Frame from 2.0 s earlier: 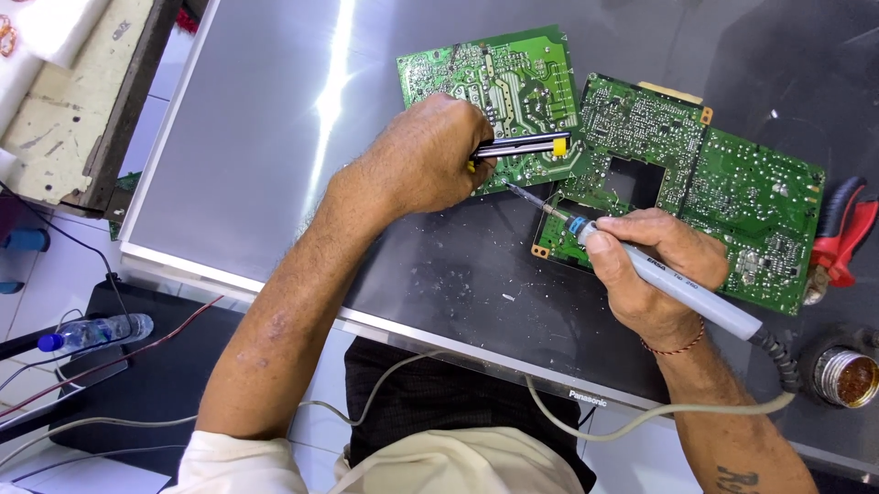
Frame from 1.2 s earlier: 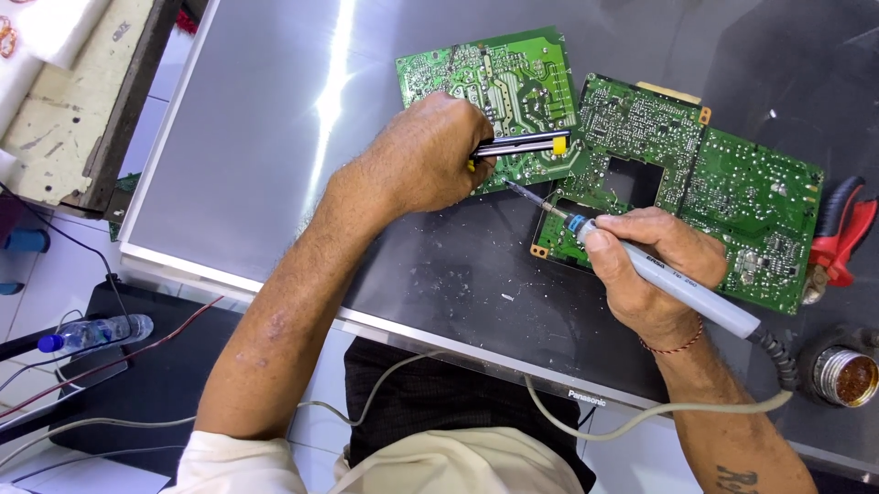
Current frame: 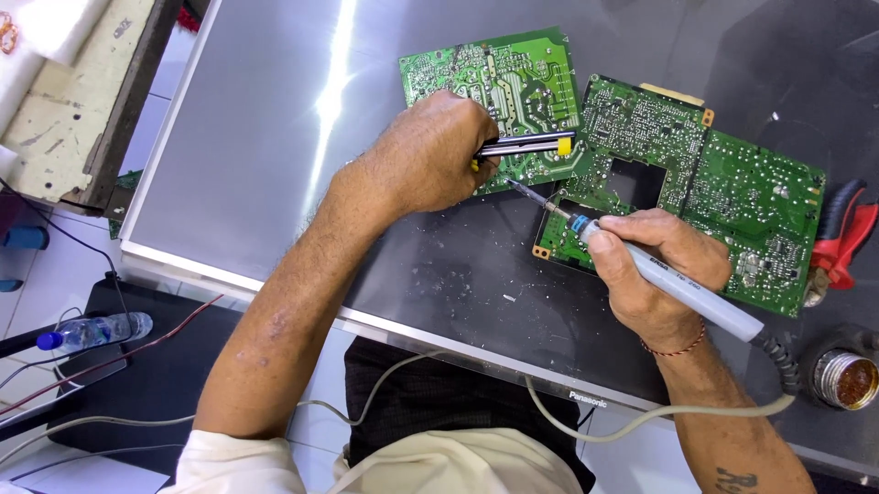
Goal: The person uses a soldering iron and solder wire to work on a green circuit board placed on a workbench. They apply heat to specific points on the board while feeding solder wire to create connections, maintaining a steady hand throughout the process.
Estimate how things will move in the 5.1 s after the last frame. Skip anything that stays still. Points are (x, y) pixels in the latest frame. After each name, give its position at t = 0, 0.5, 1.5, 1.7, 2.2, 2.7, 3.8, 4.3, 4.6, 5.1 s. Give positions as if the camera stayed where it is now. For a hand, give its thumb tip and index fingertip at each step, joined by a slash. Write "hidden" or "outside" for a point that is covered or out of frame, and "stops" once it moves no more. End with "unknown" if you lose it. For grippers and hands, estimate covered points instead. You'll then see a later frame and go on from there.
light blue soldering iron: (646, 265) (645, 266) (652, 266) (664, 267) (665, 268) (675, 263) (713, 249) (736, 217) (722, 205) (635, 209)
black and yellow desoldering pump: (505, 147) (492, 137) (375, 62) (360, 62) (356, 66) (372, 88) (393, 99) (374, 119) (381, 120) (382, 97)
left hand: (487, 166)/(474, 168) (473, 152)/(459, 162) (392, 87)/(397, 97) (383, 73)/(381, 85) (382, 77)/(372, 86) (394, 108)/(401, 111) (429, 126)/(421, 133) (413, 139)/(404, 148) (413, 138)/(404, 150) (417, 119)/(413, 126)
right hand: (598, 232)/(611, 225) (597, 231)/(609, 224) (611, 233)/(621, 227) (630, 235)/(638, 226) (635, 237)/(641, 229) (644, 232)/(649, 224) (680, 209)/(676, 210) (729, 208)/(746, 142) (692, 180)/(681, 136) (600, 204)/(606, 143)

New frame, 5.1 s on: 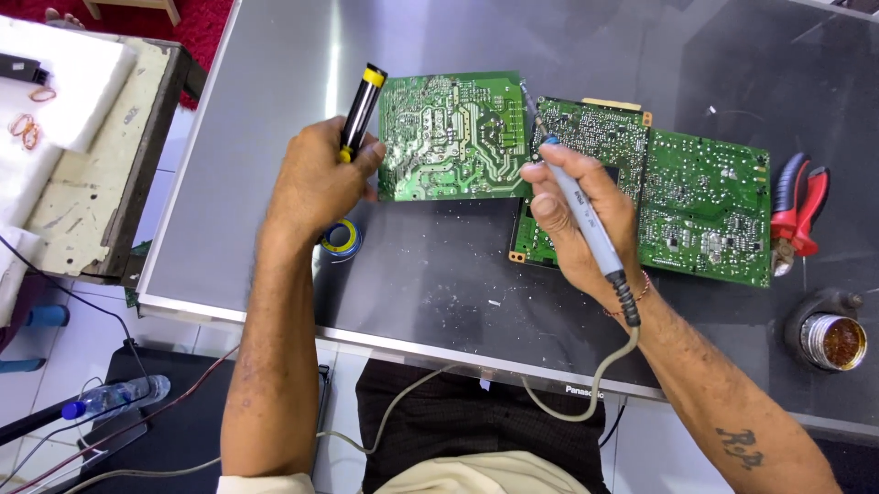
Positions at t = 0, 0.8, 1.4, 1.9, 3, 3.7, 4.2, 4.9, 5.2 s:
light blue soldering iron: (574, 199) (630, 230) (615, 244) (604, 253) (594, 260) stops
black and yellow desoldering pump: (352, 137) (417, 217) (426, 204) (435, 208) (438, 207) (440, 205) (446, 208) stops
left hand: (384, 152)/(381, 158) (434, 225)/(427, 237) (434, 216)/(413, 233) (438, 221)/(421, 236) (443, 221)/(424, 236) (442, 222)/(424, 238) (447, 224)/(431, 235) stops
right hand: (541, 198)/(542, 148) (609, 215)/(604, 200) (589, 222)/(585, 213) (585, 235)/(579, 229) (571, 245)/(570, 233) (568, 248)/(567, 236) stops

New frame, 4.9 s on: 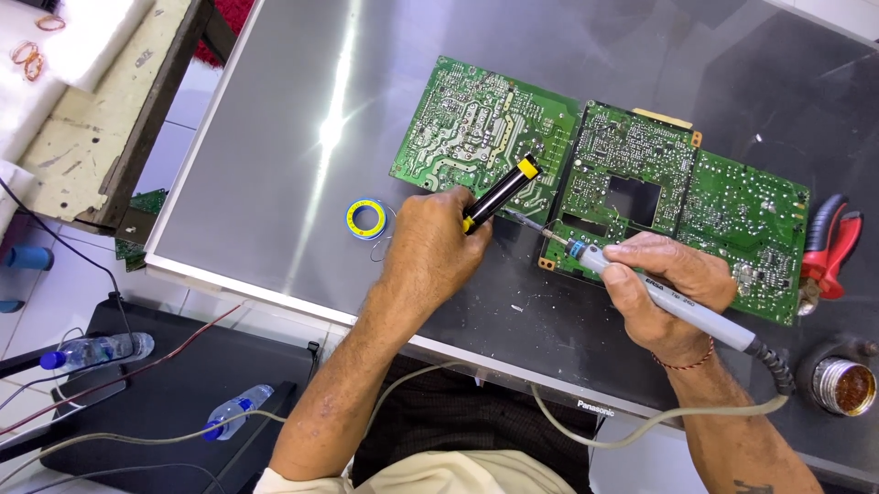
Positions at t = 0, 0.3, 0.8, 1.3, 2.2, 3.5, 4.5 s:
black and yellow desoldering pump: (485, 204) (486, 204) (486, 204) (487, 204) (477, 204) (461, 202) (476, 201)
left hand: (483, 224)/(466, 229) (483, 225)/(466, 229) (483, 225)/(468, 229) (482, 224)/(467, 230) (474, 222)/(458, 231) (466, 219)/(446, 234) (467, 227)/(452, 234)

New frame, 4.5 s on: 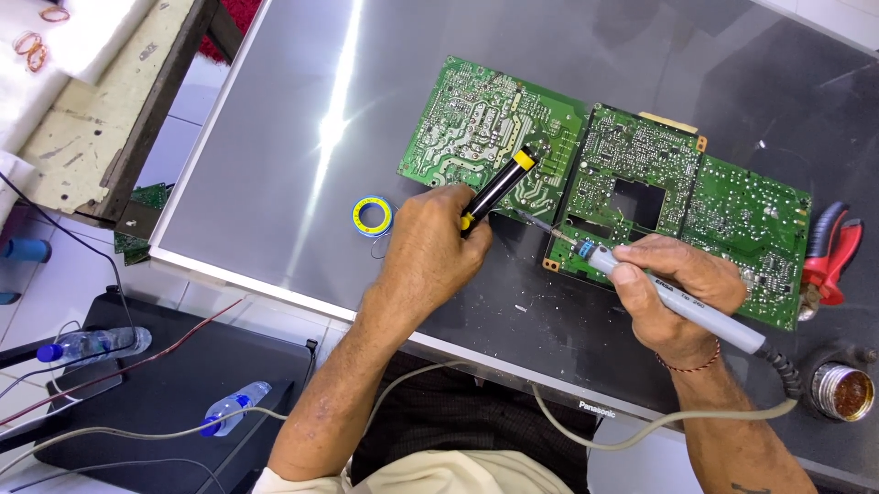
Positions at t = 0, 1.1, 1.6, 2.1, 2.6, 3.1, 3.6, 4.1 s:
black and yellow desoldering pump: (483, 200) (491, 200) (492, 202) (493, 203) (498, 203) (494, 203) (475, 198) (422, 170)
left hand: (474, 226)/(458, 232) (478, 227)/(462, 234) (481, 227)/(467, 235) (483, 227)/(470, 233) (488, 228)/(474, 234) (487, 228)/(473, 234) (477, 217)/(457, 232) (460, 181)/(454, 187)

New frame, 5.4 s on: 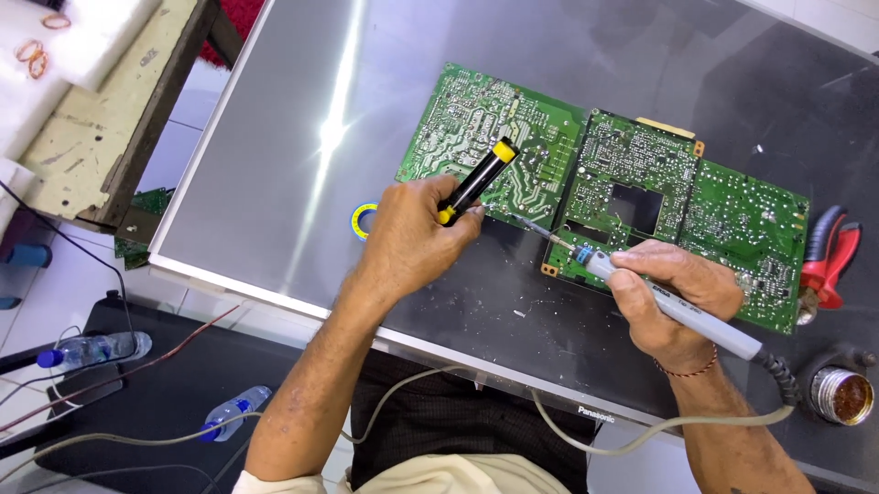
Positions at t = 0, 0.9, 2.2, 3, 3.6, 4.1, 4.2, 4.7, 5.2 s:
left hand: (476, 210)/(446, 230) (476, 207)/(462, 224) (488, 222)/(475, 219) (493, 218)/(479, 220) (490, 217)/(480, 217) (489, 221)/(483, 218) (490, 222)/(481, 219) stops
right hand: (619, 270)/(619, 256) (635, 263)/(631, 251) (641, 264)/(640, 254) (630, 259)/(627, 248) (634, 252)/(626, 242) (632, 254)/(624, 244) stops

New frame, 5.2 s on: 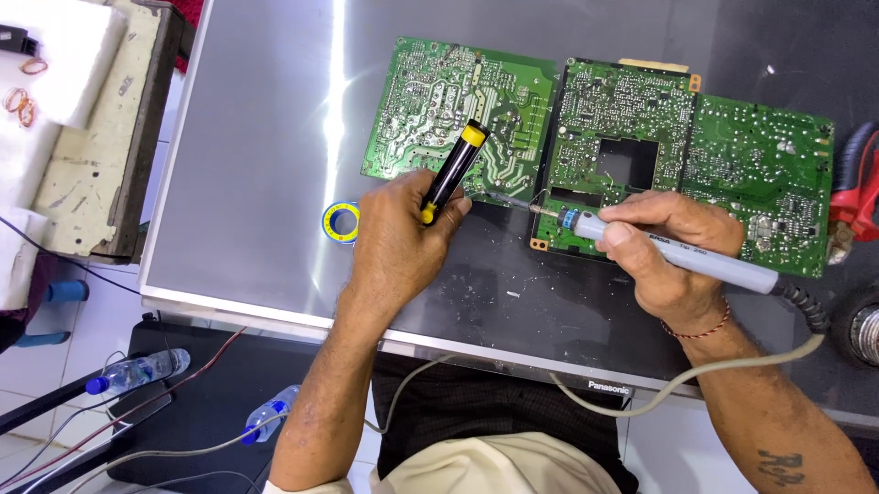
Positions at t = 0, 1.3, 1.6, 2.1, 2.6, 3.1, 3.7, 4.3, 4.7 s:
light blue soldering iron: (637, 240) (629, 265) stops
black and yellow desoldering pump: (442, 188) (444, 187) (444, 187) (443, 189) (443, 188) (433, 188) (307, 167) (303, 181) (309, 183)
left hand: (464, 204)/(449, 206) (468, 204)/(447, 211) (467, 205)/(448, 210) (466, 204)/(454, 205) (466, 202)/(451, 207) (460, 202)/(451, 202) (365, 155)/(352, 146) (348, 161)/(332, 147) (355, 164)/(339, 150)
right hand: (613, 226)/(608, 211) (596, 243)/(596, 232) (596, 244)/(597, 233) (596, 244)/(598, 233) (595, 243)/(597, 232) (596, 241)/(598, 230) stops

